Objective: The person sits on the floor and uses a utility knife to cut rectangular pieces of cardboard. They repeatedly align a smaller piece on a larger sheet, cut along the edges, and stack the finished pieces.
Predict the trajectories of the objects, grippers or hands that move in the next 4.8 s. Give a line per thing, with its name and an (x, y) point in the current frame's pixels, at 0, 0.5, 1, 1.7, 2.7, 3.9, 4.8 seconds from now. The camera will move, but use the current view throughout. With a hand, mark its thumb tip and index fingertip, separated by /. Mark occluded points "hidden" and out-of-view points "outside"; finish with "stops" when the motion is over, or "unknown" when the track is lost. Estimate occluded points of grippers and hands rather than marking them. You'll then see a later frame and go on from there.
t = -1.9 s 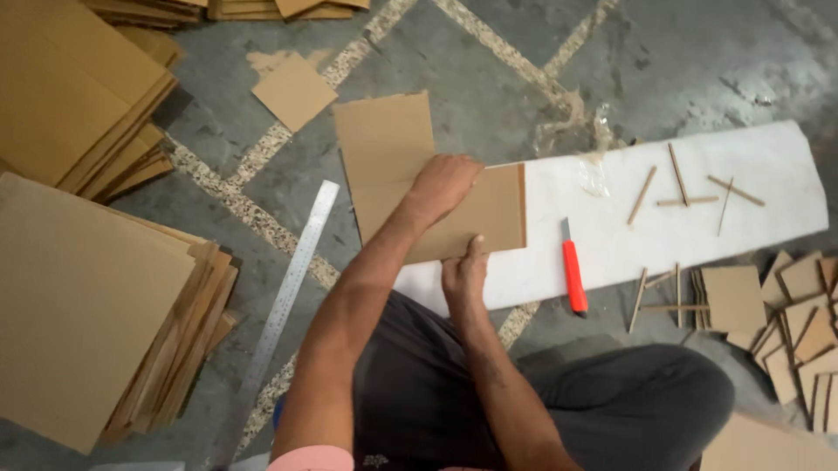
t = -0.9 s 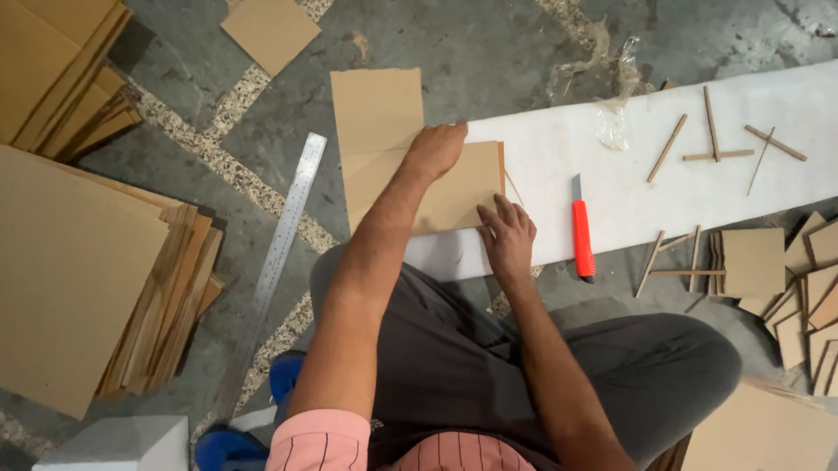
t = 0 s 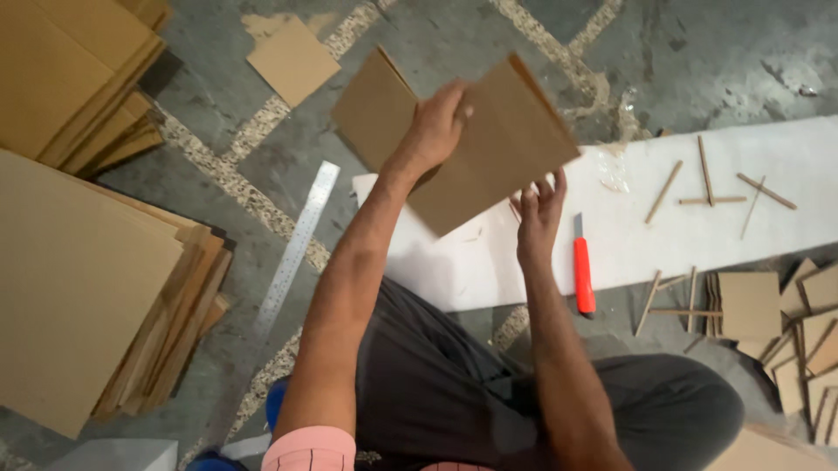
tan L-shaped cardboard template: (452, 150) (408, 74) (411, 74) (457, 92) (401, 182) stops
orange-brown L-shaped cardboard pieces: (456, 150) (409, 68) (413, 66) (466, 92) (405, 183) stops
red utility knife: (583, 270) (583, 270) (583, 270) (583, 270) (583, 270) (583, 270) (532, 206)
left hand: (466, 110)/(467, 88) (397, 58)/(387, 40) (410, 66)/(385, 35) (510, 115)/(511, 70) (450, 201)/(449, 163) (468, 228)/(479, 167) (466, 233)/(482, 161)
right hand: (522, 191)/(555, 167) (467, 84)/(469, 68) (467, 86)/(467, 73) (503, 167)/(516, 149) (472, 244)/(469, 221) (481, 246)/(483, 224) (526, 239)/(538, 216)

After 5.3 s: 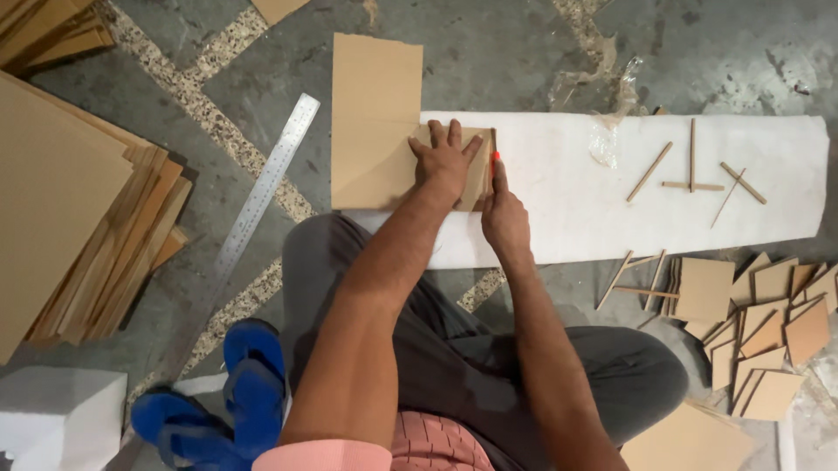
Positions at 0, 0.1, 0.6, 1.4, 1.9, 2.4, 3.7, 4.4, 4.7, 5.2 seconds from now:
red utility knife: (496, 167) (495, 167) (495, 171) (494, 229) (494, 248) (503, 200) (490, 238) (561, 230) (556, 243) (556, 243)
bunch of trimmed cardboard strips: hidden hidden hidden hidden hidden hidden (506, 176) (506, 176) (504, 165) (613, 151)
right hand: (491, 195)/(502, 158) (491, 194)/(502, 158) (495, 197)/(499, 159) (495, 257)/(501, 218) (491, 278)/(500, 239) (497, 228)/(511, 193) (491, 263)/(496, 227) (536, 242)/(573, 225) (502, 196)/(508, 189) (621, 177)/(618, 165)

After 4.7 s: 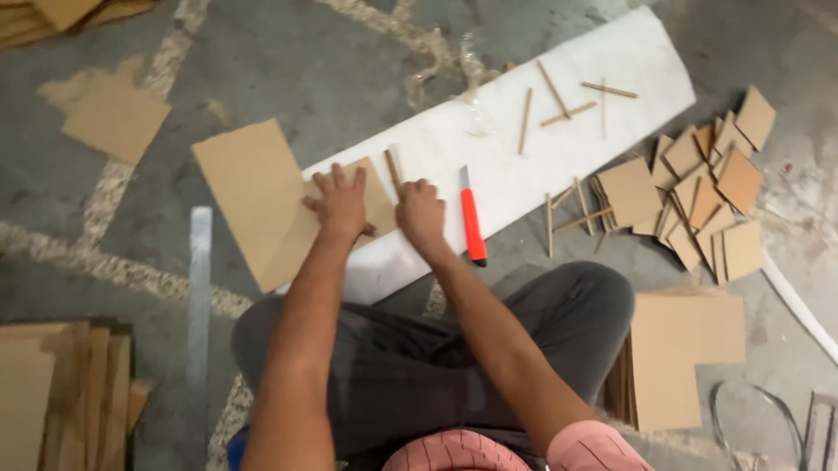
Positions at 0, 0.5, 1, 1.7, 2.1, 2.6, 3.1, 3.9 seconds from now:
tan L-shaped cardboard template: (281, 207) (281, 207) (281, 207) (281, 207) (281, 207) (295, 205) (296, 206) (238, 172)
orange-brown L-shaped cardboard pieces: hidden hidden hidden hidden hidden hidden (307, 201) (337, 201)
bunch of trimmed cardboard strips: (394, 177) (480, 119) (555, 135) (603, 188) hidden hidden hidden hidden
thin cardboard strip: (554, 90) (554, 90) (601, 104) hidden hidden hidden hidden hidden
loose cluster of cardboard strips: (571, 213) (571, 213) (571, 213) (693, 202) (654, 203) stops
left hand: (372, 233)/(360, 168) (368, 234)/(353, 167) (366, 234)/(350, 167) (370, 240)/(353, 174) (314, 233)/(267, 199) (272, 233)/(236, 228) (253, 233)/(228, 224) (230, 217)/(240, 206)
right hand: (406, 204)/(409, 195) (498, 138)/(491, 128) (580, 150)/(582, 143) (595, 208)/(599, 201) (434, 227)/(431, 206) (390, 201)/(396, 178) (391, 206)/(397, 179) (399, 189)/(397, 184)

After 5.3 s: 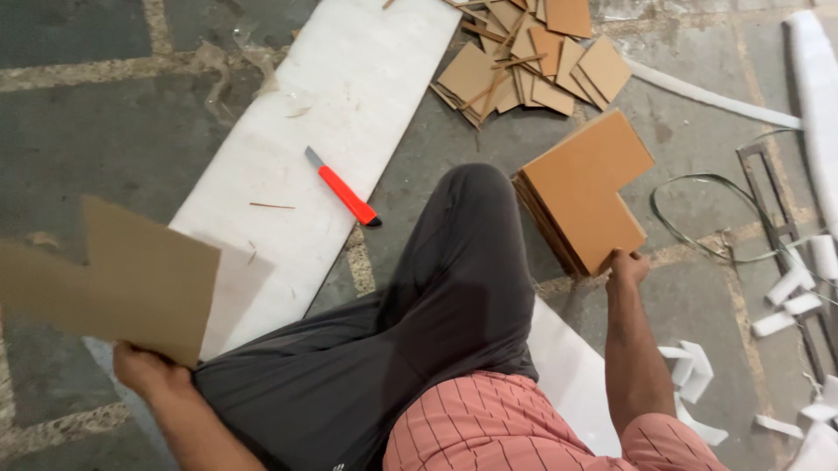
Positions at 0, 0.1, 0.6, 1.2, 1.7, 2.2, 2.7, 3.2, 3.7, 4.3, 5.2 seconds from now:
tan L-shaped cardboard template: (120, 288) (121, 289) (177, 257) (185, 319) (187, 332) (187, 332) (187, 332) (187, 332) (187, 332) (187, 332) (206, 270)
orange-brown L-shaped cardboard pieces: (585, 186) (552, 179) stops
bunch of square cardboard sheets: outside outside outside outside outside outside outside outside outside (153, 324) (138, 334)
left hand: (124, 334)/(139, 324) (123, 339)/(138, 331) (130, 303)/(139, 298) outside outside outside outside outside outside outside outside
right hand: (626, 242)/(635, 247) (635, 235)/(649, 241) (294, 210)/(294, 183) (187, 301)/(170, 280) outside outside outside outside outside (114, 334)/(99, 330) (254, 249)/(249, 208)

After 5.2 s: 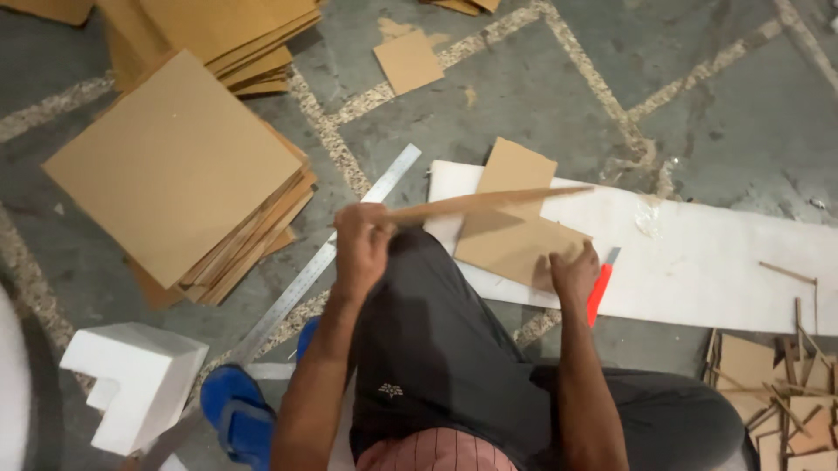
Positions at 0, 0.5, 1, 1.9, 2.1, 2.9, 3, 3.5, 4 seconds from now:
tan L-shaped cardboard template: (517, 225) (556, 224) (780, 224) (511, 202) (515, 193) (530, 213) (532, 207) (542, 197) (534, 196)
bunch of square cardboard sheets: (471, 205) (473, 169) (517, 171) (525, 156) (525, 155) (583, 158) (580, 164) (567, 186) (556, 190)
left hand: (389, 224)/(385, 214) (397, 179)/(388, 159) (447, 173)/(444, 159) (439, 166)/(442, 156) (445, 171)/(445, 160) (556, 141)/(558, 125) (564, 150)/(567, 135) (601, 146)/(580, 147) (498, 172)/(490, 161)
right hand: (550, 254)/(585, 239) (614, 259)/(622, 258) (766, 321)/(785, 320) (569, 246)/(571, 240) (580, 241)/(582, 236) (616, 244)/(622, 234) (611, 236)/(624, 224) (588, 229)/(599, 220) (581, 228)/(600, 217)

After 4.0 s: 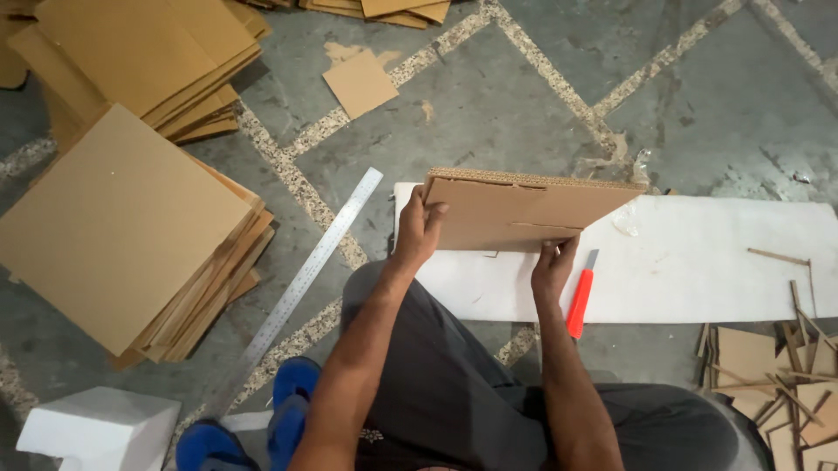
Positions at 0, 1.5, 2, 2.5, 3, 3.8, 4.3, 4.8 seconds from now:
tan L-shaped cardboard template: (491, 220) (480, 197) (458, 131) (469, 121) (470, 124) (473, 118) (478, 120) (481, 113)
bunch of square cardboard sheets: (513, 209) (494, 181) (465, 83) (467, 99) (467, 101) (471, 98) (479, 102) (481, 102)
left hand: (445, 205)/(438, 191) (402, 170)/(411, 174) (386, 136)/(402, 128) (422, 116)/(378, 78) (420, 121)/(384, 86) (415, 114)/(391, 98) (418, 113)/(403, 98) (417, 113)/(404, 96)
right hand: (548, 241)/(565, 227) (543, 238)/(550, 230) (545, 140)/(552, 131) (535, 121)/(538, 112) (547, 127)/(549, 111) (573, 91)/(561, 98) (547, 110)/(559, 104) (547, 122)/(553, 117)

